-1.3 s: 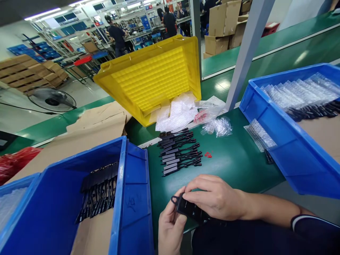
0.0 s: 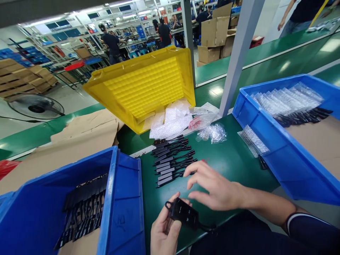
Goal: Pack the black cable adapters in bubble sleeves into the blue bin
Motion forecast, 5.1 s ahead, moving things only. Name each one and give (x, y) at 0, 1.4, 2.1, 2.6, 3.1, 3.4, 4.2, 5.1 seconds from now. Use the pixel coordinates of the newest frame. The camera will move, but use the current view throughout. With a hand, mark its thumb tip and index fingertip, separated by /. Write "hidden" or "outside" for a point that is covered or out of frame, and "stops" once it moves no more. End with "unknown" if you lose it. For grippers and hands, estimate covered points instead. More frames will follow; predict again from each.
black cable adapter: (184, 213) (181, 163) (206, 134) (195, 157) (189, 177) (190, 176) (192, 226) (223, 156)
clear bubble sleeve: hidden hidden (169, 124) (156, 180) (152, 181) (168, 205) (165, 228) (221, 154)
left hand: (177, 219)/(175, 197) (172, 158)/(171, 152) (159, 132)/(159, 134) (173, 180)/(172, 174) (165, 177)/(166, 174) (166, 192)/(160, 187) (184, 225)/(185, 232) (173, 189)/(167, 181)
right hand: (191, 189)/(191, 187) (201, 169)/(195, 177) (211, 148)/(206, 154) (205, 173)/(200, 177) (203, 193)/(199, 197) (205, 192)/(200, 197) (216, 233)/(218, 242) (237, 165)/(227, 158)

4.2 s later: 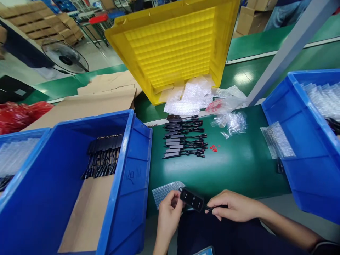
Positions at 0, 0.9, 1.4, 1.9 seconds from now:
black cable adapter: (192, 200) (240, 148) (279, 142) (279, 142)
clear bubble sleeve: (166, 193) (238, 146) (278, 140) (278, 140)
black cable adapter: (172, 154) (172, 154) (173, 160) (174, 166)
left hand: (182, 196)/(182, 201) (179, 164)/(175, 155) unknown
right hand: (213, 212)/(212, 220) (252, 161)/(243, 151) (255, 153)/(251, 143) (236, 152)/(233, 144)

